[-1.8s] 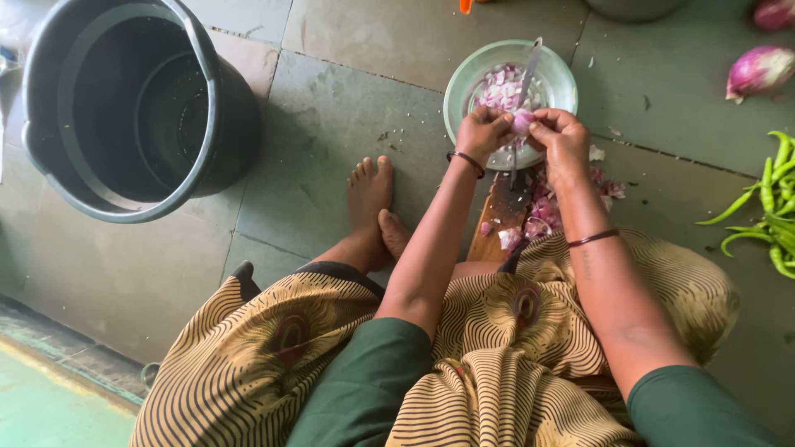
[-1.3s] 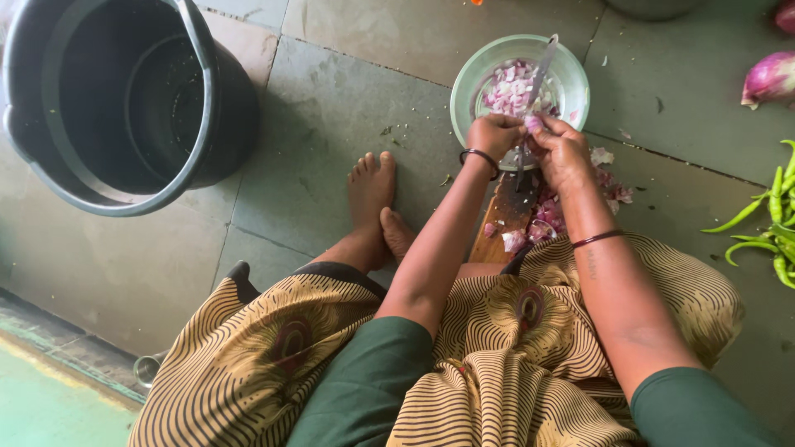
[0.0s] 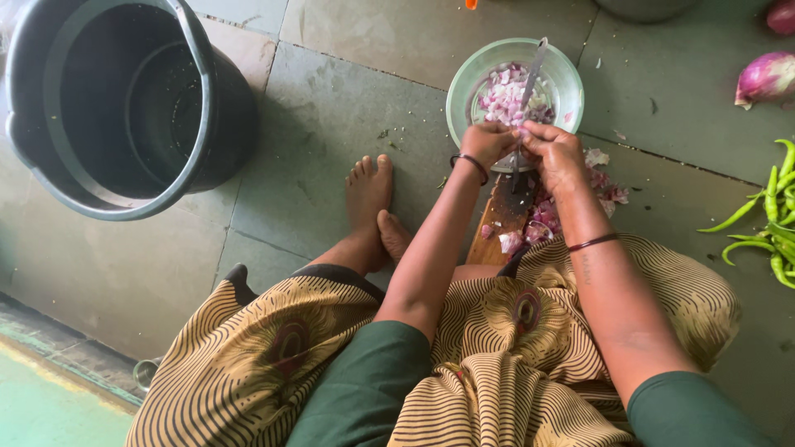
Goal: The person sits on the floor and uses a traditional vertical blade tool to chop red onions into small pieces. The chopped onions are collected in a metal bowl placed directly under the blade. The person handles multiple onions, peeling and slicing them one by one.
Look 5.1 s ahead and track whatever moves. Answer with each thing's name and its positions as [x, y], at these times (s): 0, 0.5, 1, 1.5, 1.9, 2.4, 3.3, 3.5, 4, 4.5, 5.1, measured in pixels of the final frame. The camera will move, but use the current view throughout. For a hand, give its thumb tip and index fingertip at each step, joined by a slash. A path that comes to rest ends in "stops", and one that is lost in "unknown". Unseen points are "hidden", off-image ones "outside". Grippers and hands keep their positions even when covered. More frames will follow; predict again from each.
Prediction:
round metal bowl: [514, 99] [514, 99] [514, 99] [514, 99] [514, 99] [514, 99] [514, 99] [514, 99] [514, 99] [576, 93] outside
small peeled onion piece: [520, 130] [525, 132] [525, 121] [519, 135] [533, 108] [525, 134] [525, 129] [528, 118] hidden hidden hidden
left hand: [519, 129]/[518, 131] [514, 133]/[513, 132] [524, 121]/[517, 110] [518, 138]/[516, 140] [518, 113]/[518, 93] [519, 139]/[517, 134] [519, 133]/[514, 129] [510, 117]/[513, 102] [484, 119]/[488, 105] [477, 102]/[480, 94] [465, 101]/[469, 95]
right hand: [528, 134]/[526, 122] [528, 135]/[529, 122] [532, 122]/[531, 110] [527, 137]/[525, 130] [544, 114]/[548, 97] [528, 137]/[531, 129] [531, 129]/[532, 127] [546, 118]/[540, 111] [584, 112]/[596, 93] [609, 125]/[615, 117] outside

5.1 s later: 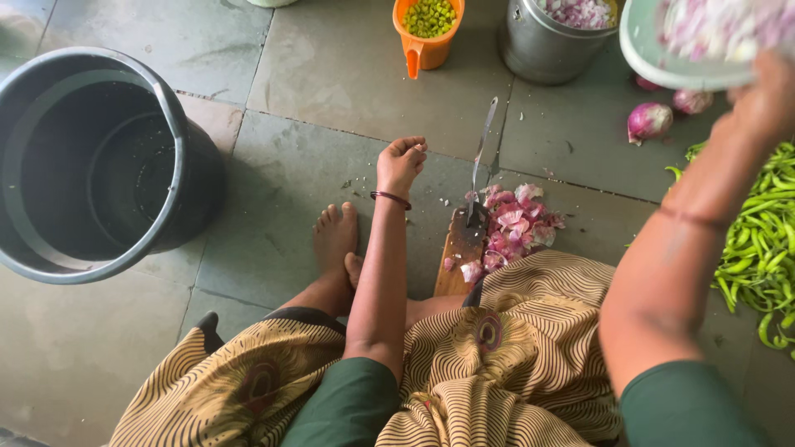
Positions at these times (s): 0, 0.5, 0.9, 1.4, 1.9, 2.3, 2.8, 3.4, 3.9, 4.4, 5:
round metal bowl: [708, 27] [618, 78] [574, 102] [537, 123] [481, 141] [481, 142] [473, 139] stops
red onion: [650, 120] [650, 120] [650, 120] [650, 120] [650, 120] [684, 93] [583, 150] [492, 156] [487, 152] stops
left hand: [419, 146]/[422, 141] [414, 144]/[418, 139] [419, 145]/[422, 140] [429, 160]/[428, 155] [433, 175]/[418, 153] [436, 176]/[417, 146] [418, 169]/[406, 141] [482, 160]/[478, 149] [474, 163]/[468, 161] stops

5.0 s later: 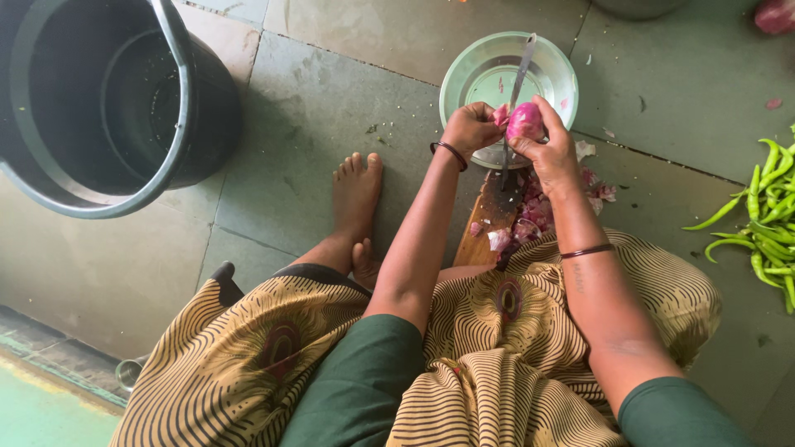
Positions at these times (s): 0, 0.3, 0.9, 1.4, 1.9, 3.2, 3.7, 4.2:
red onion: [524, 123] [530, 116] [528, 115] [584, 100] [585, 114] [530, 117] [535, 118] [603, 100]
left hand: [505, 123]/[497, 121] [512, 115]/[506, 115] [511, 117]/[502, 105] [576, 188]/[574, 177] [463, 119]/[435, 100] [509, 117]/[505, 111] [514, 124]/[508, 113] [542, 114]/[541, 111]
right hand: [509, 139]/[533, 100] [518, 127]/[541, 92] [541, 97]/[529, 84] [611, 84]/[585, 85] [605, 117]/[599, 113] [526, 128]/[538, 96] [521, 136]/[541, 92] [589, 126]/[632, 80]

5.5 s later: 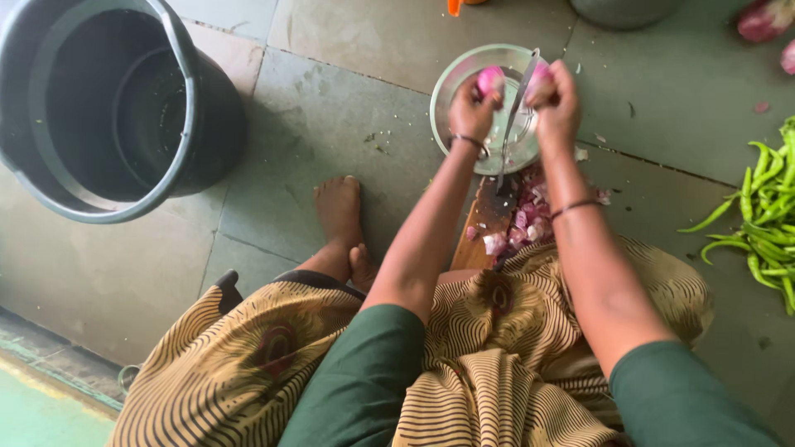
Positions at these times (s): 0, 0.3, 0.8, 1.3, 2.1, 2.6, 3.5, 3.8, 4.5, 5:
red onion: [491, 84] [496, 84] [555, 102] [604, 124] [612, 125] [593, 125] [575, 128] [573, 129] [564, 125] [565, 127]
red onion half: [540, 82] [637, 90] [642, 117] stops
left hand: [497, 96]/[479, 78] [473, 86]/[489, 87] [535, 110]/[544, 87] [581, 145]/[584, 112] [556, 184]/[577, 184] [568, 132]/[562, 120] [560, 135]/[557, 125] [554, 131]/[553, 124] [545, 121]/[545, 119] [551, 132]/[549, 121]
right hand: [534, 103]/[555, 61] [622, 101]/[652, 82] [597, 129]/[610, 101] [642, 123]/[617, 111] [654, 118]/[628, 100] [591, 147]/[608, 95] [552, 147]/[581, 110] [548, 147]/[580, 113] [546, 139]/[565, 115] [551, 142]/[576, 110]

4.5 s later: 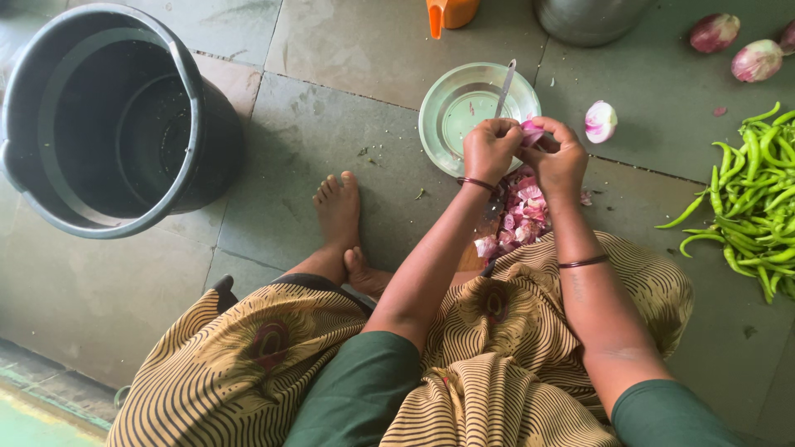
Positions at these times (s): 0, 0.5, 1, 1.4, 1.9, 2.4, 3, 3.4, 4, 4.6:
red onion: [532, 132] [532, 132] [553, 128] [544, 125] [523, 130] [527, 128] [525, 128] [526, 129] [526, 130] [542, 130]
left hand: [515, 130]/[515, 128] [520, 138]/[518, 129] [552, 181]/[538, 177] [530, 137]/[517, 126] [513, 141]/[509, 135] [511, 139]/[505, 133] [510, 136]/[506, 135] [510, 139]/[504, 138] [511, 141]/[506, 135] [510, 150]/[509, 147]
right hand: [517, 145]/[532, 122] [520, 146]/[540, 117] [546, 135]/[567, 110] [544, 137]/[555, 105] [515, 149]/[525, 117] [519, 145]/[532, 113] [516, 145]/[530, 116] [513, 147]/[530, 116] [513, 148]/[531, 116] [548, 142]/[561, 103]

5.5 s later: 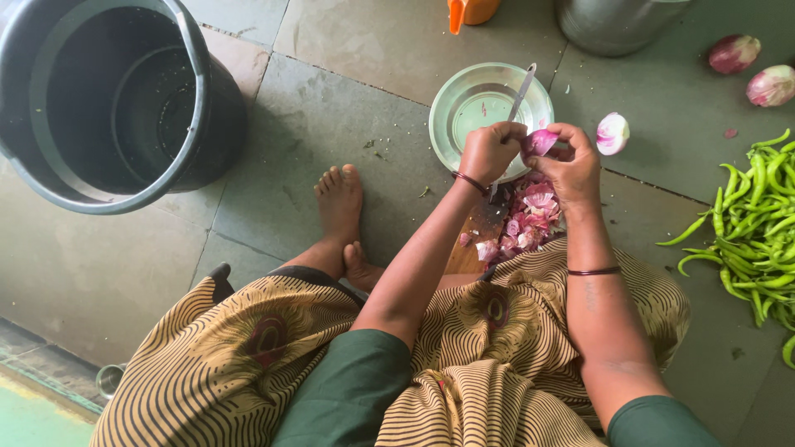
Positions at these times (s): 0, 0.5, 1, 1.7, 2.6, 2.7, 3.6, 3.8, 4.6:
red onion: [540, 142] [544, 140] [553, 138] [571, 146] [563, 152] [565, 148] [585, 143] [579, 147] [575, 144]
left hand: [516, 141]/[522, 128] [526, 142]/[526, 136] [516, 130]/[512, 134] [557, 175]/[566, 136] [555, 177]/[554, 145] [560, 169]/[549, 147] [576, 172]/[581, 135] [568, 170]/[575, 143] [552, 157]/[543, 156]
right hand: [530, 158]/[547, 131] [530, 156]/[548, 129] [550, 150]/[578, 123] [590, 136]/[576, 124] [580, 134]/[563, 131] [583, 132]/[564, 131] [605, 125]/[580, 127] [598, 128]/[577, 132] [597, 139]/[582, 124]

